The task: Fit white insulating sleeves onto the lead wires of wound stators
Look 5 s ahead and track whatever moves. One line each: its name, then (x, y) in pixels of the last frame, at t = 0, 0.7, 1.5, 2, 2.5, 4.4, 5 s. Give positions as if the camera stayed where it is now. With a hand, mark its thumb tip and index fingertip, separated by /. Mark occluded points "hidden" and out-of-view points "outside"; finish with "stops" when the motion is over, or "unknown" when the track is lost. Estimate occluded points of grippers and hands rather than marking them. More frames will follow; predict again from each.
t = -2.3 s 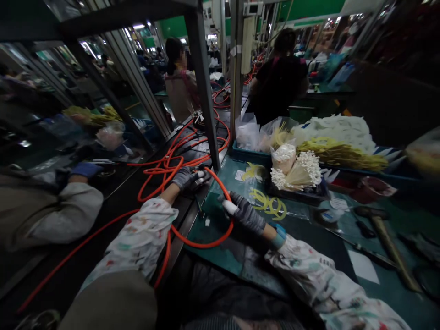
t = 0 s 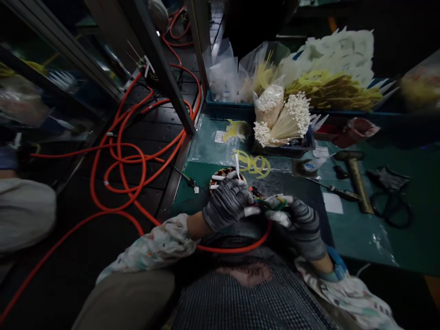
left hand: (258, 207)/(251, 203) (254, 194)/(253, 195) (233, 152)/(235, 148) (235, 158)/(235, 155) (239, 150)/(239, 152) (231, 183)/(226, 174) (224, 194)/(214, 180)
right hand: (268, 209)/(269, 204) (270, 189)/(271, 191) (249, 193)/(248, 190) (249, 194)/(248, 190) (250, 192)/(248, 189) (217, 204)/(215, 196) (220, 212)/(215, 203)

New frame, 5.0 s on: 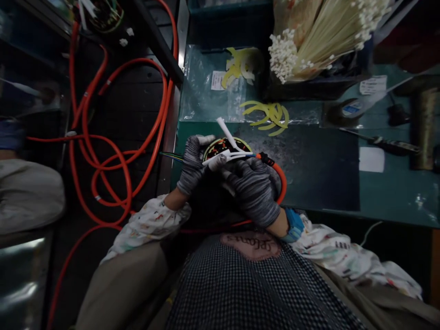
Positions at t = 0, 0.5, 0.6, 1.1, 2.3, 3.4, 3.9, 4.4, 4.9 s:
wound stator with orange cable and white sleeves: (226, 158) (225, 160) (225, 162) (231, 162) (245, 164) (258, 155) (248, 150) (232, 144) (231, 146)
curved yellow insulating strip: (237, 141) (236, 144) (237, 145) (240, 144) (246, 146) (258, 141) (247, 132) hidden hidden
left hand: (225, 158)/(212, 143) (219, 170)/(208, 146) (220, 181)/(208, 147) (229, 187)/(214, 147) (247, 183)/(232, 142) (253, 173)/(253, 132) (245, 169)/(239, 127) (230, 156)/(236, 152) (243, 162)/(240, 157)
right hand: (223, 179)/(217, 169) (222, 181)/(217, 173) (222, 181)/(216, 174) (241, 173)/(241, 147) (252, 175)/(253, 146) unknown

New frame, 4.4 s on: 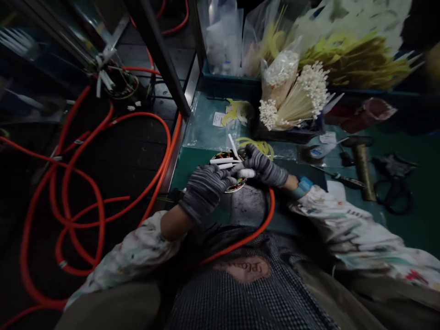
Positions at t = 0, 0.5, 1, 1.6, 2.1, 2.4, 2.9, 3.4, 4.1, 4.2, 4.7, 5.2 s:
left hand: (227, 181)/(232, 178) (238, 187)/(236, 182) (239, 193)/(236, 184) (238, 190)/(235, 184) (240, 189)/(238, 183) (239, 190)/(237, 185) (239, 189)/(235, 186) (241, 190)/(236, 183) (241, 189)/(234, 183) (240, 188)/(235, 183) (240, 187)/(236, 183) (229, 194)/(226, 186)
right hand: (233, 173)/(231, 170) (295, 134)/(311, 123) (317, 141)/(321, 143) (245, 204)/(243, 200) (234, 169)/(229, 171) (238, 176)/(234, 173) (239, 179)/(236, 176) (240, 185)/(236, 183) (240, 182)/(236, 180) (238, 193)/(234, 191) (229, 172)/(226, 174) unknown

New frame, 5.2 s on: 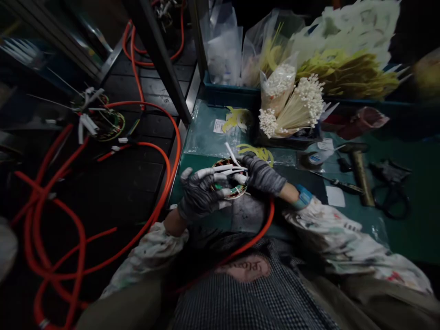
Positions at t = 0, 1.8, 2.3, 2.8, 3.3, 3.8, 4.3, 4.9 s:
thin white binding tie: hidden (249, 198) (247, 204) (245, 209) (239, 205) hidden hidden hidden

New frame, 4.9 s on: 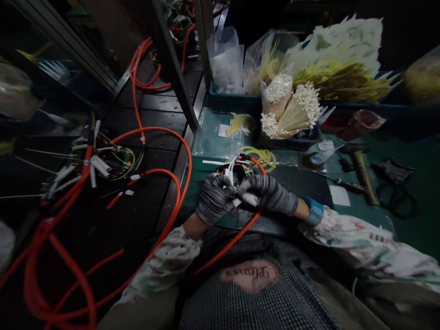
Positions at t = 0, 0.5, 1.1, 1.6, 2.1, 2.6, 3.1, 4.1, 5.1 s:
wound stator with orange cable and white sleeves: (233, 178) (236, 177) (229, 179) (234, 179) (236, 177) (243, 197) (246, 198) (270, 186) hidden
small clear glue bottle: (320, 158) (320, 158) (320, 158) (317, 157) (286, 188) (257, 222) (257, 217) (286, 194) (323, 158)
thin white binding tie: hidden hidden hidden hidden hidden (247, 231) (249, 233) (275, 214) hidden
left hand: (239, 196)/(234, 190) (237, 192)/(231, 191) (233, 192)/(231, 191) (234, 172)/(228, 166) (239, 169)/(234, 158) (238, 201)/(241, 187) (238, 200)/(244, 189) (279, 172)/(275, 164) unknown
right hand: (240, 197)/(239, 194) (244, 200)/(237, 202) (228, 175)/(228, 176) (318, 158)/(324, 159) (280, 191)/(281, 185) (254, 222)/(246, 209) (249, 216)/(245, 207) (278, 192)/(282, 191) (284, 199)/(279, 194)

